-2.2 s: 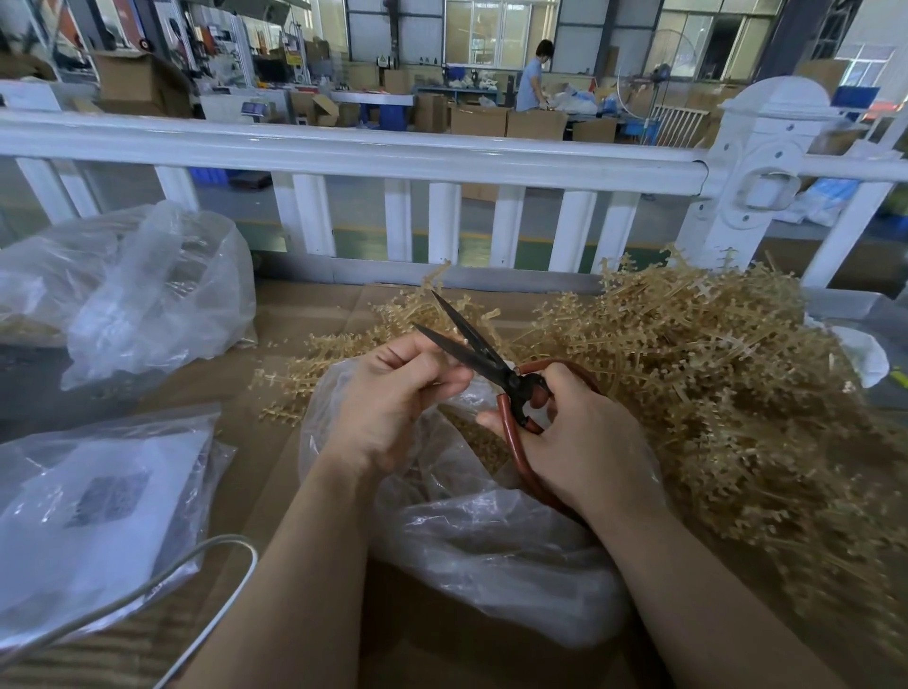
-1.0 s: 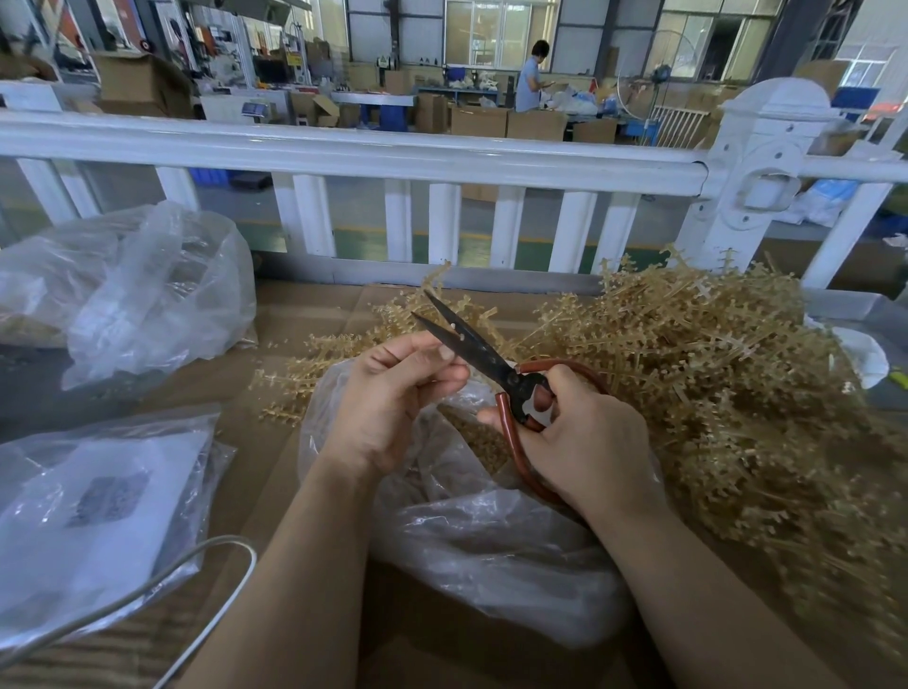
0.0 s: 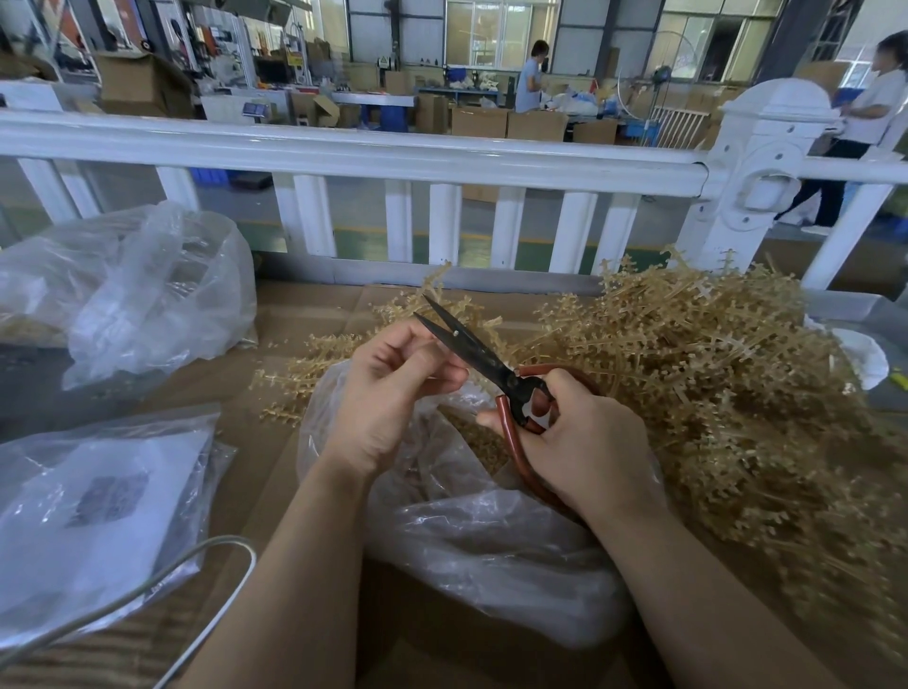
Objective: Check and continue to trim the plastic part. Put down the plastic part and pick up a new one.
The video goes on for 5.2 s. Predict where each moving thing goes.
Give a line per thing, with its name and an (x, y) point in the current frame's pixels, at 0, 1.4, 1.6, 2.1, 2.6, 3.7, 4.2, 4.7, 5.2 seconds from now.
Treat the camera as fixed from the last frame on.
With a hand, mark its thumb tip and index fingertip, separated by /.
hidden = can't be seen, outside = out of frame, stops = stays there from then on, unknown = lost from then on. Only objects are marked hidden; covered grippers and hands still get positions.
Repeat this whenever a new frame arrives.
red-handled scissors: (514, 385) (534, 376) (541, 370) (548, 367) (547, 365) (562, 361) (568, 360) (575, 355) (576, 355)
small tan plastic sprig: (450, 355) (477, 336) hidden hidden hidden hidden hidden hidden hidden
left hand: (445, 346)/(458, 348) (466, 331)/(485, 323) (478, 345)/(481, 323) (422, 320)/(409, 306) (405, 333)/(401, 330) (460, 324)/(462, 336) (470, 321)/(470, 343) (438, 307)/(438, 295) (396, 307)/(401, 304)
right hand: (484, 411)/(531, 408) (499, 399)/(548, 397) (506, 394)/(547, 392) (514, 382)/(545, 385) (515, 383)/(544, 390) (528, 371)/(553, 394) (533, 368)/(557, 396) (543, 363)/(559, 388) (547, 362)/(557, 383)

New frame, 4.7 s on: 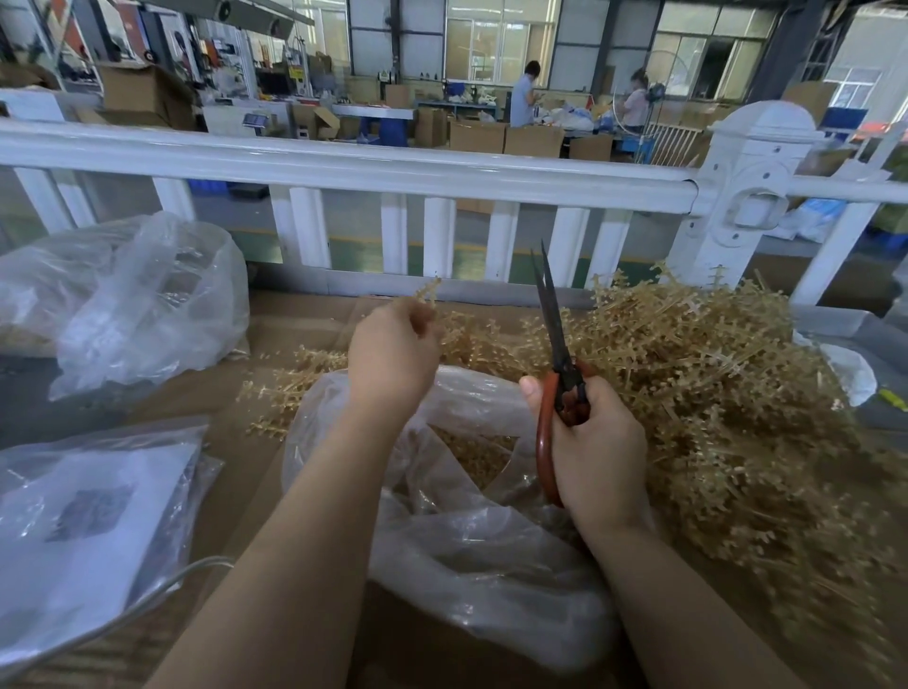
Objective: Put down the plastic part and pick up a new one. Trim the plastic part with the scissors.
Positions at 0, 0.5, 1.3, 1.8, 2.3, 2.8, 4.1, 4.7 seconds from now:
red-handled scissors: (563, 371) (564, 371) (555, 375) (565, 368) (575, 373) (584, 370) (619, 364) (576, 371)
tan plastic sprig with thick stem: hidden (408, 320) (452, 319) (500, 357) (475, 360) (464, 359) (528, 361) (485, 386)
left hand: (428, 320)/(428, 309) (387, 320)/(392, 317) (449, 325)/(443, 323) (515, 426)/(510, 410) (481, 385)/(466, 372) (417, 341)/(417, 380) (314, 319)/(395, 338) (490, 398)/(471, 393)
right hand: (531, 379)/(548, 403) (534, 378)/(545, 398) (523, 378)/(535, 404) (521, 385)/(524, 402) (529, 388)/(521, 396) (536, 379)/(536, 390) (549, 371)/(552, 389) (523, 390)/(524, 400)

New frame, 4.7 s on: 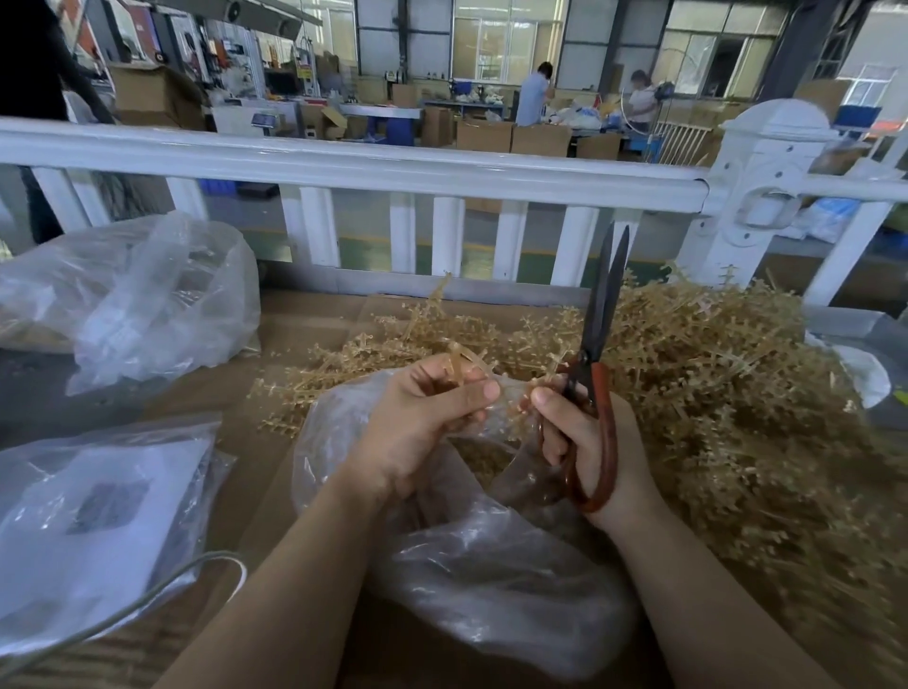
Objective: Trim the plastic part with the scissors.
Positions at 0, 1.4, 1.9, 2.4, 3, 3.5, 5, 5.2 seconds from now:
red-handled scissors: (589, 369) (582, 362) (584, 365) (554, 376) (513, 397) stops
tan plastic sprig with thick stem: (497, 384) (473, 408) (456, 369) (465, 378) (415, 353) (420, 359) stops
left hand: (503, 396)/(483, 391) (519, 448)/(521, 436) (504, 389)/(494, 402) (517, 418)/(517, 401) (457, 376)/(458, 380) (467, 376)/(468, 377) (473, 377)/(468, 374) (473, 381)/(473, 375)
right hand: (535, 388)/(536, 399) (520, 408)/(539, 392) (544, 376)/(538, 394) (512, 405)/(515, 410) (477, 434)/(531, 415) (483, 434)/(531, 414) (481, 429)/(538, 414) (482, 431)/(538, 419)

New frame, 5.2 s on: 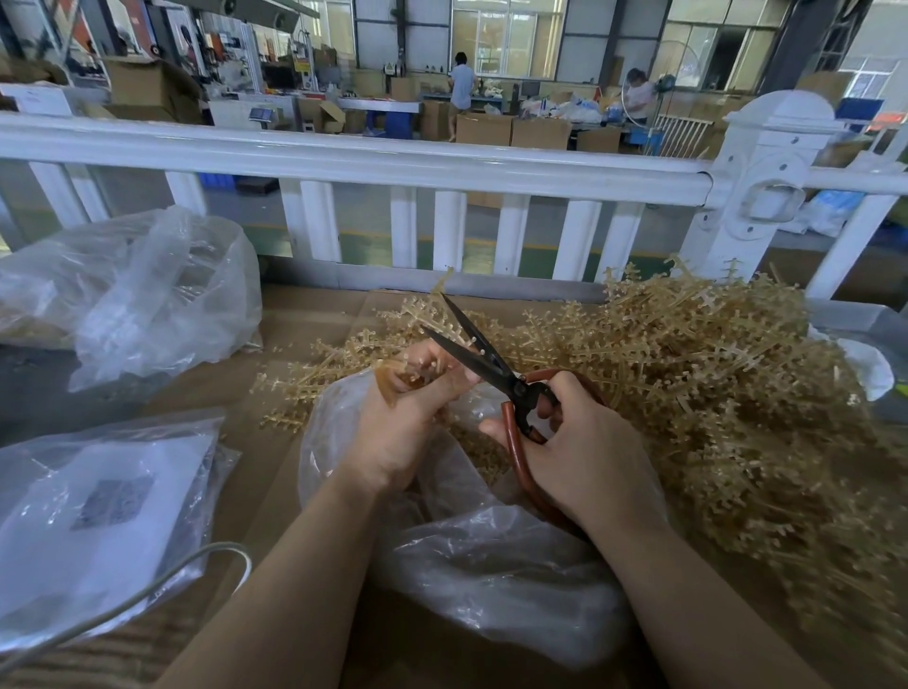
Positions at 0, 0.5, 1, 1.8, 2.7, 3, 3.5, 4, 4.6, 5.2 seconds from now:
tan plastic sprig with thick stem: (426, 354) (423, 354) (423, 343) (426, 351) (434, 350) (438, 356) (439, 360) (454, 381) (459, 388) (462, 386)
left hand: (477, 375)/(477, 370) (464, 360)/(457, 364) (465, 366)/(467, 365) (469, 366)/(470, 363) (465, 361)/(472, 358) (465, 366)/(474, 359) (473, 369)/(474, 370) (491, 388)/(484, 360) (471, 380)/(477, 375) (469, 372)/(478, 366)

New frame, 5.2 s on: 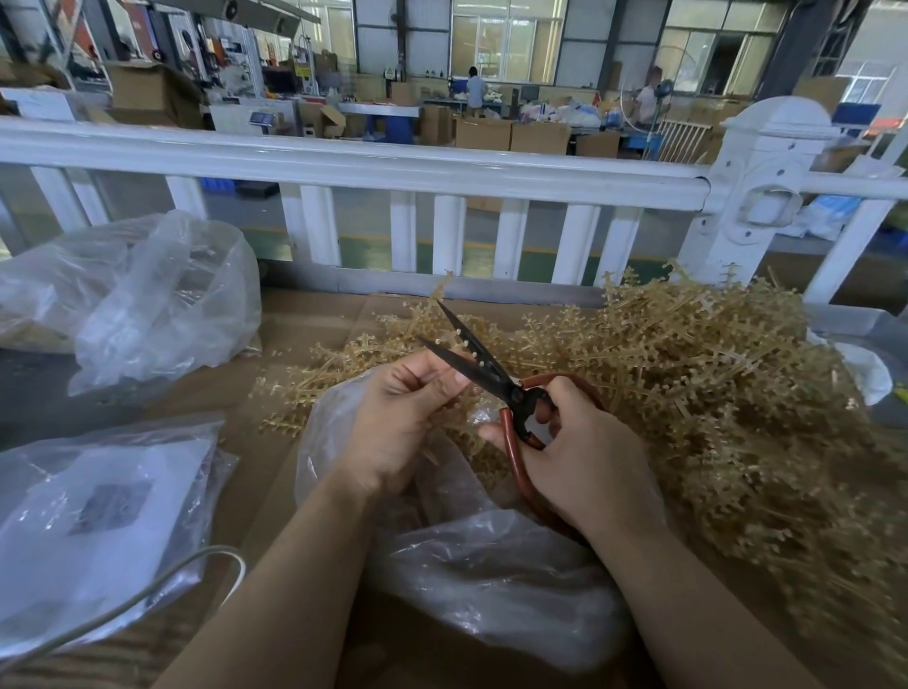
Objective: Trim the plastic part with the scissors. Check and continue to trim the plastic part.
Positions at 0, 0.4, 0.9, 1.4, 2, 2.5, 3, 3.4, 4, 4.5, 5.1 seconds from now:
red-handled scissors: (515, 396) (518, 396) (513, 395) (515, 395) (515, 398) (516, 396) (514, 397) (515, 397) (512, 396) (530, 382) (595, 360)
tan plastic sprig with thick stem: (461, 391) (464, 392) (459, 388) (464, 391) (465, 395) (465, 391) (465, 391) (468, 394) (468, 393) (492, 405) (489, 396)
left hand: (468, 377)/(477, 371) (475, 384)/(483, 381) (463, 377)/(470, 373) (465, 379)/(470, 386) (468, 386)/(469, 386) (459, 372)/(470, 373) (464, 370)/(464, 375) (469, 377)/(479, 371) (469, 378)/(479, 375) (486, 382)/(495, 374) (510, 420)/(504, 400)
right hand: (481, 432)/(543, 423) (484, 425)/(543, 418) (479, 429)/(537, 416) (483, 425)/(542, 417) (484, 432)/(532, 410) (484, 428)/(537, 417) (485, 426)/(521, 399) (486, 431)/(531, 408) (488, 430)/(520, 398) (496, 417)/(505, 412) (546, 377)/(564, 395)

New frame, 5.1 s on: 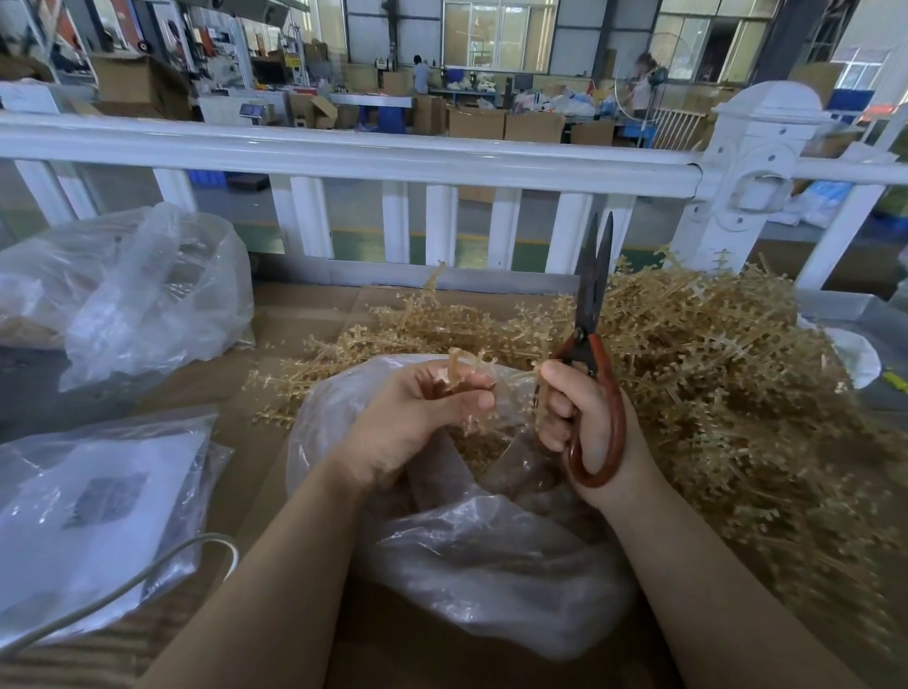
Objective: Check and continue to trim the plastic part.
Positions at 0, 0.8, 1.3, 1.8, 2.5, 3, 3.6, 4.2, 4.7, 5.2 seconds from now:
red-handled scissors: (585, 347) (544, 342) (534, 349) (532, 352) (498, 377) (497, 382) (496, 385) stops
tan plastic sprig with thick stem: (480, 384) (460, 371) (461, 368) (458, 364) (398, 344) (396, 339) (393, 336) (397, 335) (392, 336) (387, 337)
left hand: (501, 407)/(494, 388) (509, 417)/(506, 404) (498, 403)/(506, 398) (492, 393)/(490, 382) (450, 363)/(447, 355) (442, 368)/(440, 361) (438, 371)/(434, 357) (456, 363)/(443, 356) (458, 363)/(442, 348) (451, 371)/(439, 356)
right hand: (536, 364)/(555, 382) (494, 393)/(509, 379) (506, 385)/(511, 378) (506, 382)/(514, 376) (466, 413)/(510, 398) (468, 418)/(515, 394) (466, 426)/(510, 400) (465, 420)/(513, 399) (471, 427)/(513, 406) (468, 427)/(513, 413)

